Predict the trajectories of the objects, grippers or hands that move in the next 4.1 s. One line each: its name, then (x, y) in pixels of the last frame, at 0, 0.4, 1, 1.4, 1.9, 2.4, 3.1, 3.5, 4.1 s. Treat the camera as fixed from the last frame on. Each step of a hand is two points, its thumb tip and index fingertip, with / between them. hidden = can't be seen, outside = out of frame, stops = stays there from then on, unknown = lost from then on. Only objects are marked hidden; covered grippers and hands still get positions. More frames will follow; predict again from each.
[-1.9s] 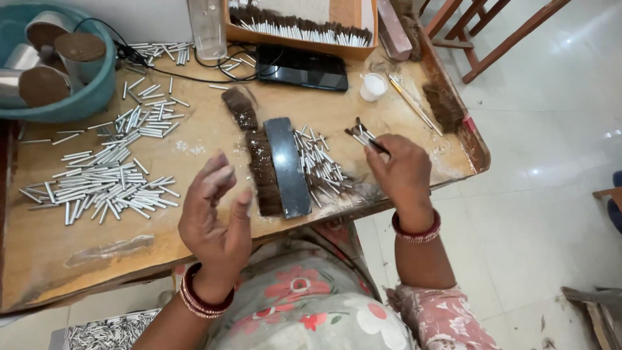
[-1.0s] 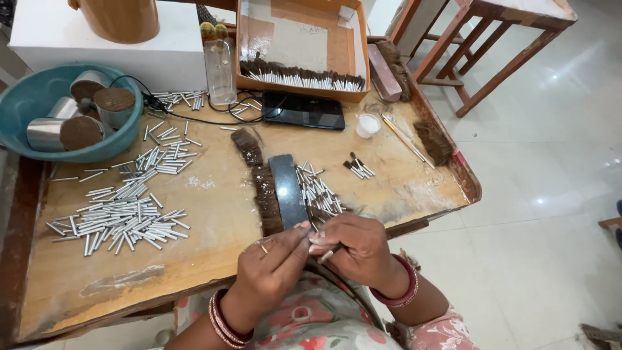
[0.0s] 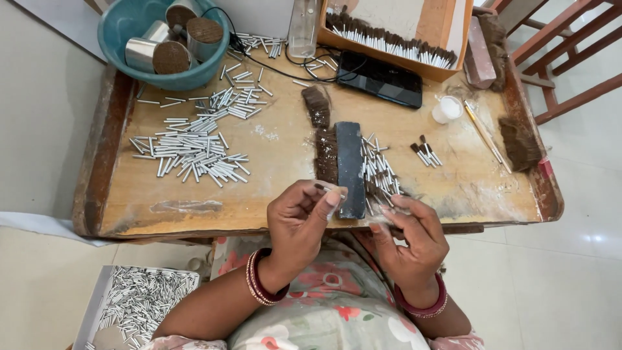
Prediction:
thin black-handled brush tool: (385, 224) (418, 261) (419, 260) (406, 144) (409, 188) (393, 265) (370, 218) (372, 221) hidden
metal ferrule with brown bristles: (330, 192) (370, 232) (371, 218) hidden hidden hidden hidden hidden hidden
metal ferrule with brown bristles: hidden hidden hidden hidden (377, 173) (356, 225) (317, 203) (319, 204) (356, 220)
left hand: (336, 196)/(339, 200) (359, 224)/(362, 223) (374, 230)/(375, 224) (312, 170)/(306, 154) (339, 190)/(343, 183) (351, 227)/(354, 229) (316, 205)/(315, 201) (317, 206)/(317, 202) (347, 222)/(349, 214)
right hand: (374, 220)/(389, 208) (378, 242)/(382, 233) (372, 234)/(379, 226) (399, 149)/(399, 144) (394, 182)/(392, 176) (362, 233)/(376, 230) (385, 224)/(387, 214) (386, 227)/(388, 218) (376, 234)/(385, 221)

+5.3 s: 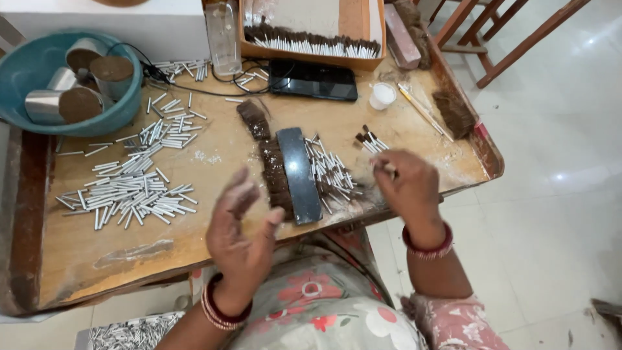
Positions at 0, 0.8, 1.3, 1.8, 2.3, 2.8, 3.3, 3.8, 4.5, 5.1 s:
thin black-handled brush tool: (387, 169) (355, 153) (357, 247) (350, 254) (344, 255) (330, 237) (318, 220) (314, 222) (372, 259) (373, 250)
metal ferrule with brown bristles: hidden hidden (319, 216) (313, 224) (311, 226) (311, 218) (285, 212) (282, 214) (322, 244) (329, 235)
left hand: (277, 210)/(251, 182) (274, 198)/(266, 185) (316, 224)/(317, 219) (309, 222)/(319, 216) (306, 223)/(315, 223) (300, 219)/(306, 211) (275, 211)/(279, 206) (284, 218)/(288, 219) (301, 237)/(306, 238) (324, 244)/(328, 236)
right hand: (377, 164)/(376, 159) (334, 159)/(345, 154) (327, 230)/(335, 222) (319, 229)/(321, 229) (318, 231)/(320, 230) (323, 229)/(327, 206) (329, 222)/(329, 214) (321, 225)/(324, 217) (333, 252)/(338, 242) (340, 248)/(339, 238)

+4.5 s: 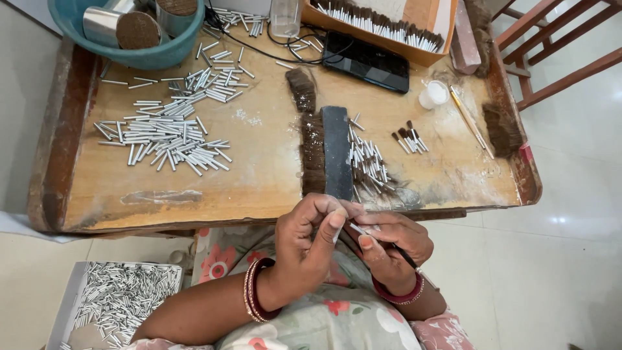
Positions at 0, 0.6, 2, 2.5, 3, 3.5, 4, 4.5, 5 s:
thin black-handled brush tool: (403, 255) (403, 246) (363, 210) (364, 209) (407, 257) (403, 266) (392, 154) (391, 244) (372, 224)
metal ferrule with brown bristles: hidden hidden (326, 185) (332, 190) (358, 228) (358, 225) hidden hidden hidden
metal ferrule with brown bristles: hidden hidden hidden hidden hidden hidden hidden (355, 211) (339, 205)
left hand: (341, 218)/(343, 220) (360, 229)/(363, 222) (319, 183)/(322, 181) (329, 193)/(329, 191) (345, 216)/(347, 218) (360, 234)/(359, 234) (307, 167)/(304, 155) (345, 212)/(350, 212) (337, 204)/(338, 198)
right hand: (364, 239)/(369, 231) (370, 236)/(370, 226) (366, 212)/(371, 205) (367, 208)/(373, 202) (366, 235)/(371, 228) (367, 246)/(375, 237) (383, 156)/(385, 151) (350, 220)/(364, 218) (346, 221)/(363, 188)

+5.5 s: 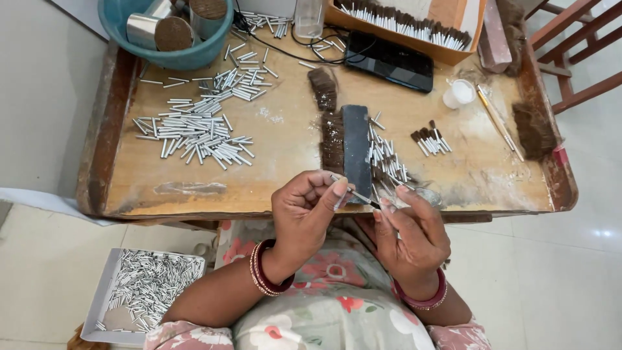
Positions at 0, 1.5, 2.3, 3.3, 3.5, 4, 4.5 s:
thin black-handled brush tool: (375, 205) (425, 265) (441, 167) (389, 204) (385, 203) (426, 251) (411, 262)
metal ferrule with brown bristles: (348, 189) (385, 224) hidden (415, 152) stops
metal ferrule with brown bristles: hidden hidden hidden (357, 183) (360, 186) (384, 217) (382, 215)
left hand: (338, 186)/(340, 184) (375, 230)/(376, 208) (336, 160)/(331, 139) (349, 182)/(352, 179) (353, 185)/(354, 183) (377, 219)/(377, 212) (383, 224)/(382, 224)
right hand: (382, 208)/(387, 203) (386, 234)/(396, 230) (422, 167)/(430, 167) (391, 205)/(398, 198) (390, 205)/(395, 198) (386, 224)/(391, 215) (381, 229)/(391, 228)

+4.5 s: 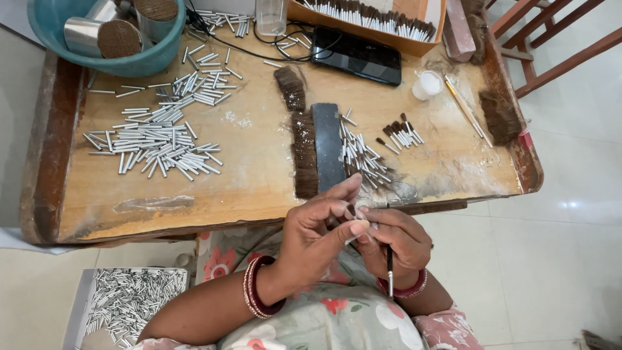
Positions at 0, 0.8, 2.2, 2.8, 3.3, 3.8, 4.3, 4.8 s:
thin black-handled brush tool: (390, 261) (399, 154) (364, 198) (354, 206) (403, 248) (385, 261) (434, 147) (413, 118)
metal ferrule with brown bristles: hidden hidden (323, 178) (328, 190) (357, 224) (353, 220) hidden hidden
left hand: (359, 225)/(359, 224) (317, 167)/(315, 155) (318, 182)/(323, 178) (331, 193)/(332, 200) (341, 220)/(345, 216) (359, 232)/(351, 235) (303, 175)/(287, 145) (289, 163)/(274, 143)
right hand: (359, 229)/(368, 227) (390, 155)/(395, 153) (366, 203)/(372, 195) (360, 209)/(362, 205) (364, 231)/(368, 219) (361, 238)/(371, 230) (421, 142)/(428, 138) (398, 128)/(417, 112)

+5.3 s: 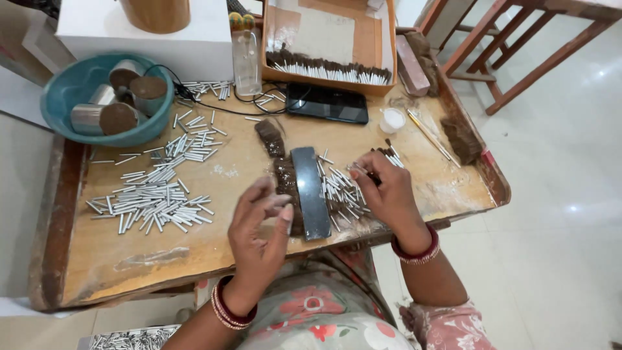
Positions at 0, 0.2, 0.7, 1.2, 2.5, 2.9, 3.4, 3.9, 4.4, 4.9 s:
thin black-handled brush tool: (370, 175) (361, 221) (367, 255) (337, 231) (380, 274) (377, 258) (343, 158) (361, 157) (358, 172) (323, 219)
metal ferrule with brown bristles: hidden (329, 216) (331, 227) (301, 217) (335, 249) (344, 240) hidden hidden hidden hidden
metal ferrule with brown bristles: hidden hidden hidden hidden hidden hidden hidden hidden (301, 217) (290, 206)
left hand: (286, 207)/(284, 196) (318, 220)/(322, 214) (329, 224)/(337, 220) (296, 220)/(298, 218) (311, 242)/(317, 242) (337, 252)/(341, 246) (277, 198)/(269, 182) (290, 195)/(284, 175) (314, 216)/(308, 209) (282, 205)/(283, 206)
right hand: (352, 172)/(358, 171) (335, 225)/(346, 214) (338, 229)/(343, 227) (339, 233)/(344, 226) (343, 254)/(349, 247) (346, 257)/(348, 246) (335, 162)/(337, 158) (349, 161)/(354, 157) (367, 181)/(357, 168) (332, 224)/(334, 215)

